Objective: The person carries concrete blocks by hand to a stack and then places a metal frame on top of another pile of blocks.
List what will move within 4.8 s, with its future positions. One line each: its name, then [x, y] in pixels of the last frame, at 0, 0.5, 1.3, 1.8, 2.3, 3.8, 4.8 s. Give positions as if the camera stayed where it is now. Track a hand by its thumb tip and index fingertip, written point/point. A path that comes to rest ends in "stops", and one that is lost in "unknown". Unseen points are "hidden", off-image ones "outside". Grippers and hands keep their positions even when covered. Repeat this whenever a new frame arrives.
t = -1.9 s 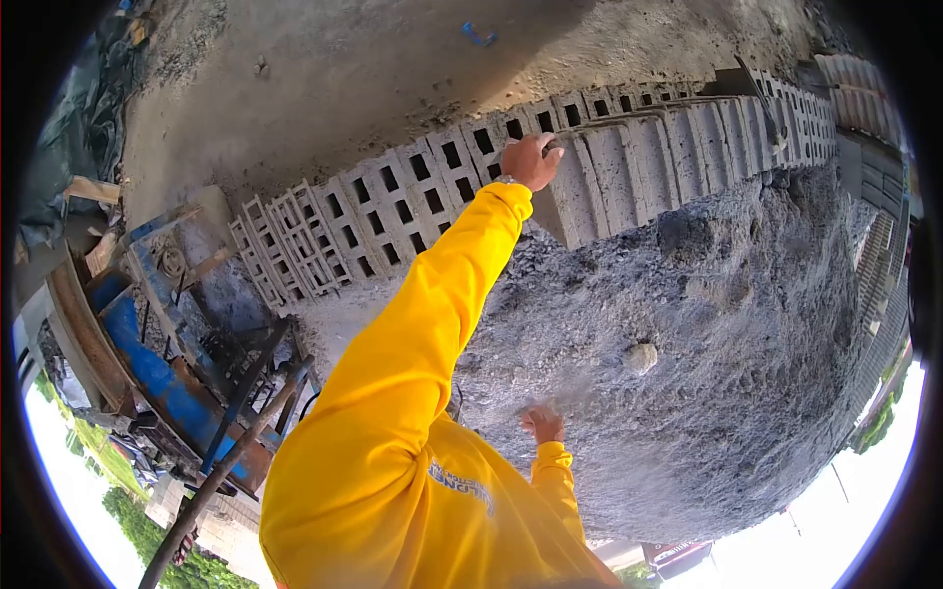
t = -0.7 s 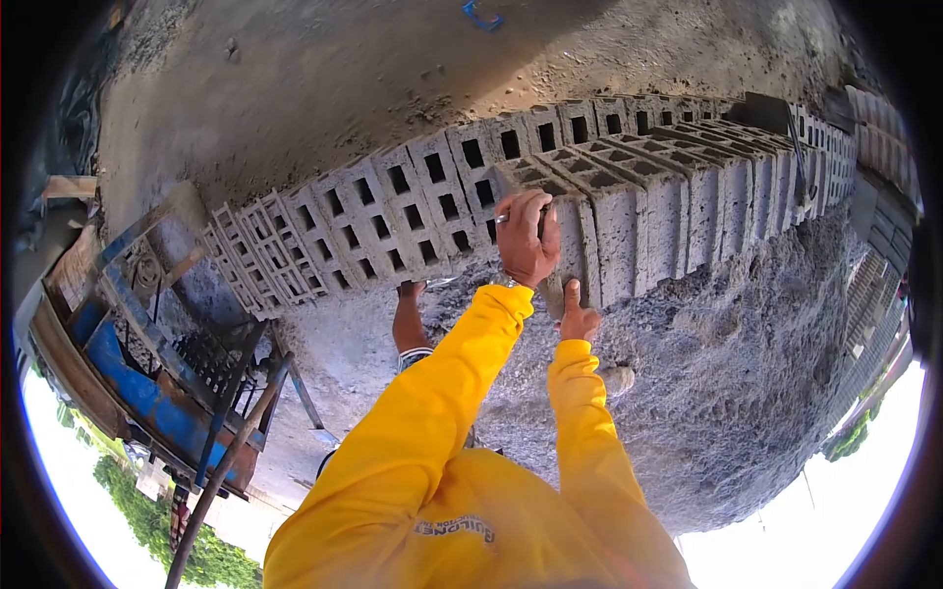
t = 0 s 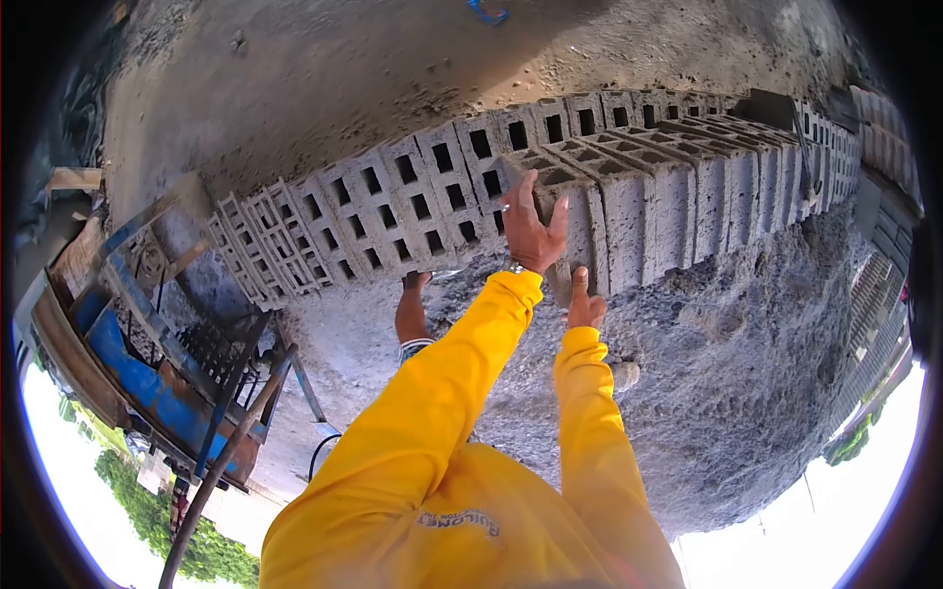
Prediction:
left hand: [563, 201]/[534, 174] [553, 211]/[520, 182] [385, 349]/[373, 346] [440, 485]/[437, 475] [413, 478]/[418, 472] [299, 508]/[301, 505] [297, 510]/[299, 508]
right hand: [580, 269]/[576, 304] [581, 269]/[584, 290] [453, 492]/[448, 487] [332, 496]/[329, 488] [317, 495]/[314, 489] [258, 485]/[258, 480] [263, 500]/[264, 499]

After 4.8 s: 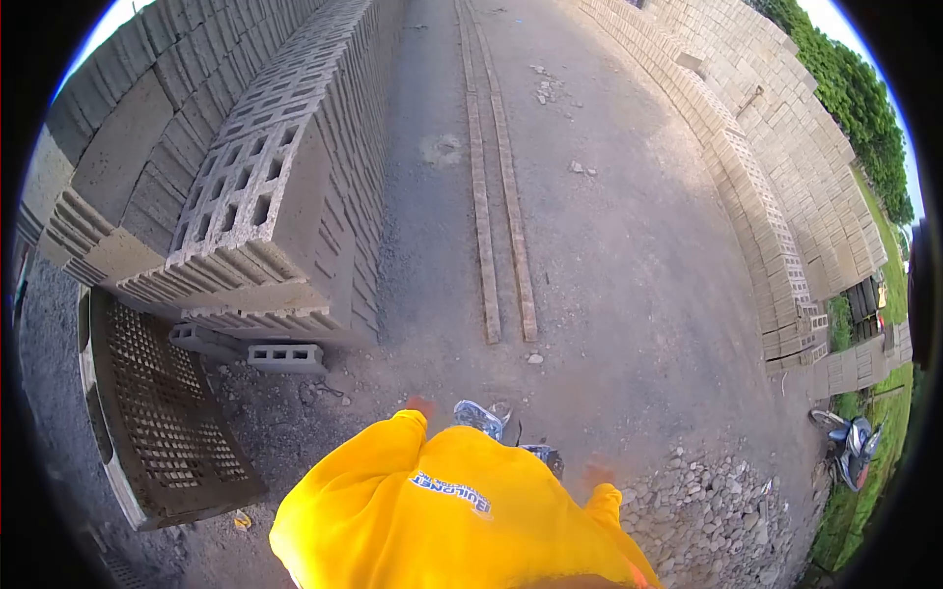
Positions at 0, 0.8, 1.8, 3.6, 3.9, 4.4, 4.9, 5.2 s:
left hand: [433, 411]/[428, 408] [540, 186]/[541, 196] [524, 53]/[523, 58] outside outside outside outside outside
right hand: [579, 472]/[581, 464] [665, 168]/[666, 173] [582, 62]/[584, 68] outside outside outside outside outside

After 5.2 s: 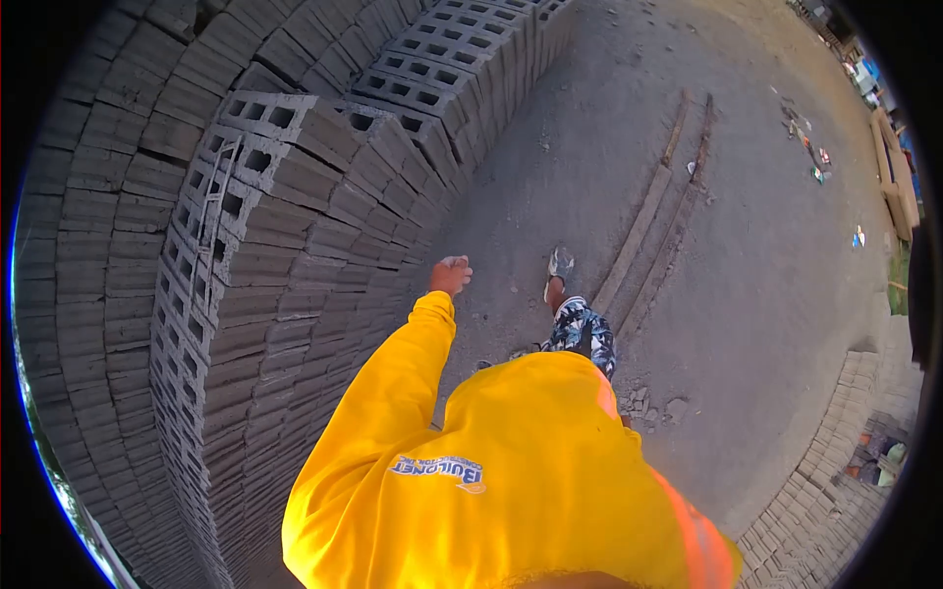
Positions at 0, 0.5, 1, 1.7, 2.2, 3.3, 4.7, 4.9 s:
gray three-hole concrete block: hidden [490, 0] [490, 0] outside outside outside outside outside
gray three-hole concrete block: hidden [479, 9] [479, 9] [479, 9] [479, 9] [479, 9] [472, 3] outside
left hand: [465, 260]/[465, 264] [486, 128]/[487, 139] outside outside outside outside [495, 8]/[488, 8] outside
right hand: [617, 400]/[617, 399] [629, 115]/[630, 122] [588, 46]/[590, 55] [558, 19]/[558, 26] [548, 14]/[548, 24] outside [542, 36]/[544, 55] [543, 2]/[532, 16]

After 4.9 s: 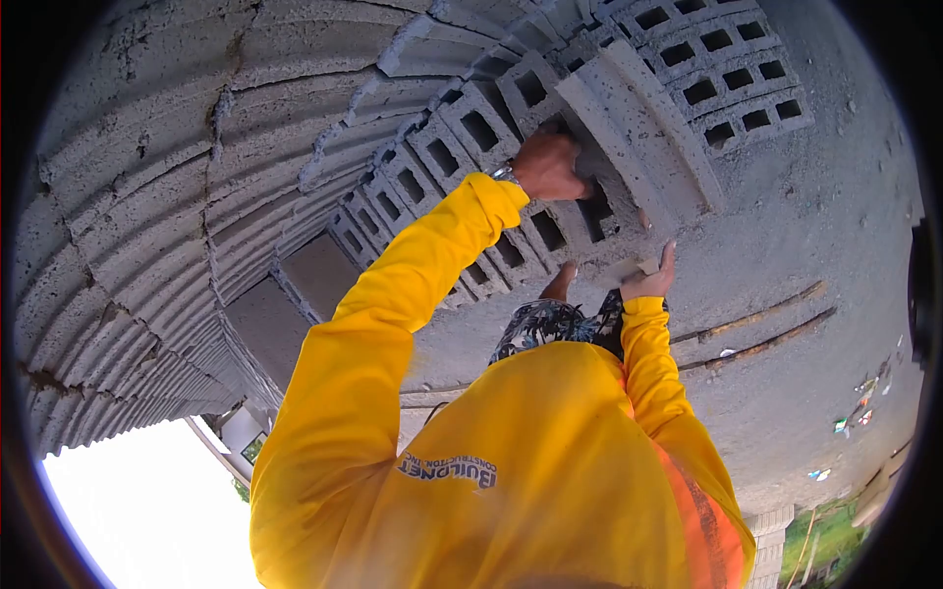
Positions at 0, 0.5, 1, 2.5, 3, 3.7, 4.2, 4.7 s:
gray three-hole concrete block: [567, 155] [581, 202] [568, 159] stops
gray three-hole concrete block: [494, 152] [494, 152] [494, 152] [529, 255] [494, 190] stops
gray three-hole concrete block: [449, 169] [449, 169] [449, 169] [449, 169] [449, 169] [485, 190] [482, 244] [481, 234]
left hand: [583, 187]/[573, 154] [573, 158]/[564, 143] [516, 73]/[528, 77] [516, 217]/[509, 199] [470, 110]/[483, 110] [498, 234]/[492, 215] [463, 254]/[461, 231] [457, 173]/[463, 165]
right hand: [679, 245]/[651, 226] [672, 274]/[656, 253] [635, 208]/[620, 213] [590, 335]/[613, 314] [570, 260]/[537, 258] [572, 278]/[555, 277] [526, 328]/[556, 308] [517, 289]/[511, 260]

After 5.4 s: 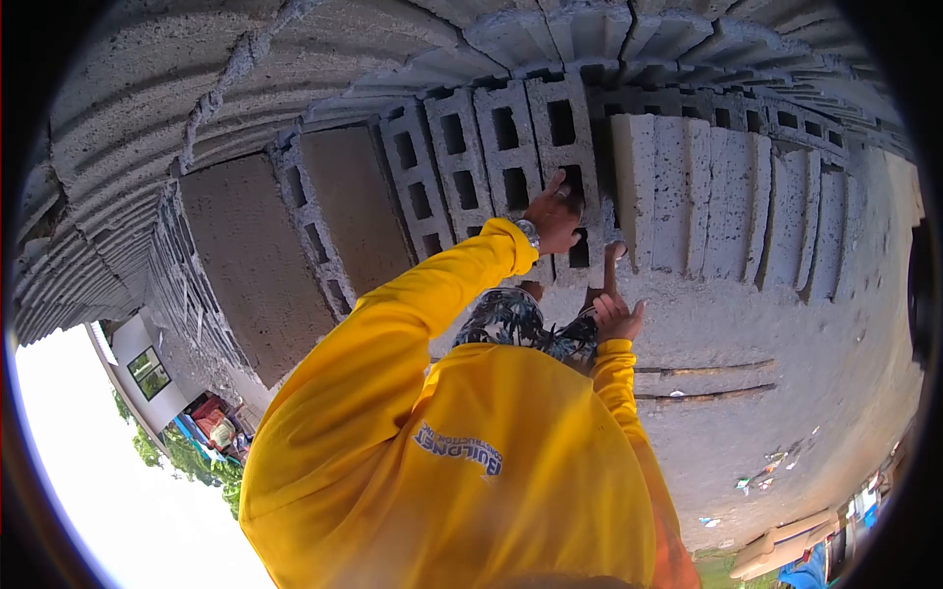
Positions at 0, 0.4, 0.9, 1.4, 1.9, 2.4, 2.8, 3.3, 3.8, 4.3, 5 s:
gray three-hole concrete block: [566, 177] [573, 173] [595, 241] [571, 205] [585, 216] [581, 202] stops
gray three-hole concrete block: [511, 174] [511, 174] [511, 174] [511, 174] [511, 174] [550, 274] [530, 244] [529, 233] [524, 271] [508, 231] [523, 270]
left hand: [576, 234]/[577, 205] [580, 226]/[578, 211] [595, 223]/[584, 197] [570, 110]/[565, 112] [513, 153]/[527, 136] [537, 271]/[534, 249] [532, 245]/[540, 209] [533, 233]/[547, 210] [521, 188]/[527, 169] [511, 165]/[514, 155] [516, 188]/[518, 185]
right hand: [645, 301]/[613, 292] [629, 298]/[602, 292] [615, 338]/[639, 324] [653, 288]/[602, 274] [658, 328]/[622, 297] [606, 356]/[587, 342] [576, 328]/[559, 320] [561, 320]/[545, 313] [542, 325]/[551, 308] [523, 281]/[524, 283] [574, 335]/[561, 310]

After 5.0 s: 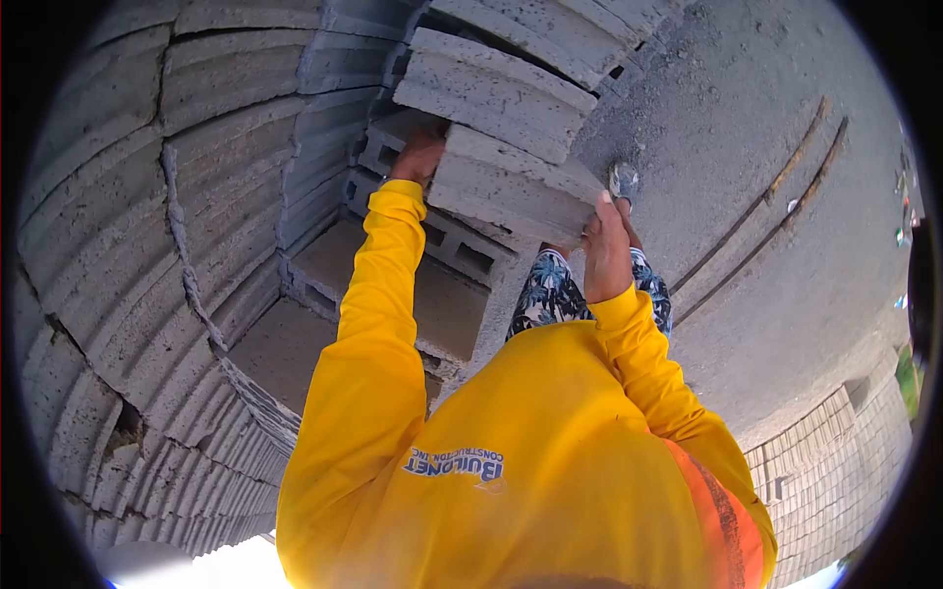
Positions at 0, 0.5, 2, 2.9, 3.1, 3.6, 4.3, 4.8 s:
gray three-hole concrete block: [513, 191] [518, 181] [472, 142] [479, 147] stops
ladder-like metal frame: [321, 455] [321, 455] [321, 455] [321, 455] [321, 455] [318, 450] [315, 475] [667, 376]
left hand: [449, 144]/[456, 143] [507, 187]/[496, 175] [507, 167]/[495, 159] [493, 359]/[480, 347] [444, 440]/[430, 426] [342, 477]/[333, 472] [318, 507]/[314, 504] [700, 384]/[680, 376]
right hand: [606, 199]/[585, 196] [638, 217]/[625, 206] [576, 166]/[585, 185] [740, 239]/[738, 234] [727, 236]/[722, 233] [716, 263]/[717, 258] [710, 268]/[705, 255] [739, 361]/[746, 316]

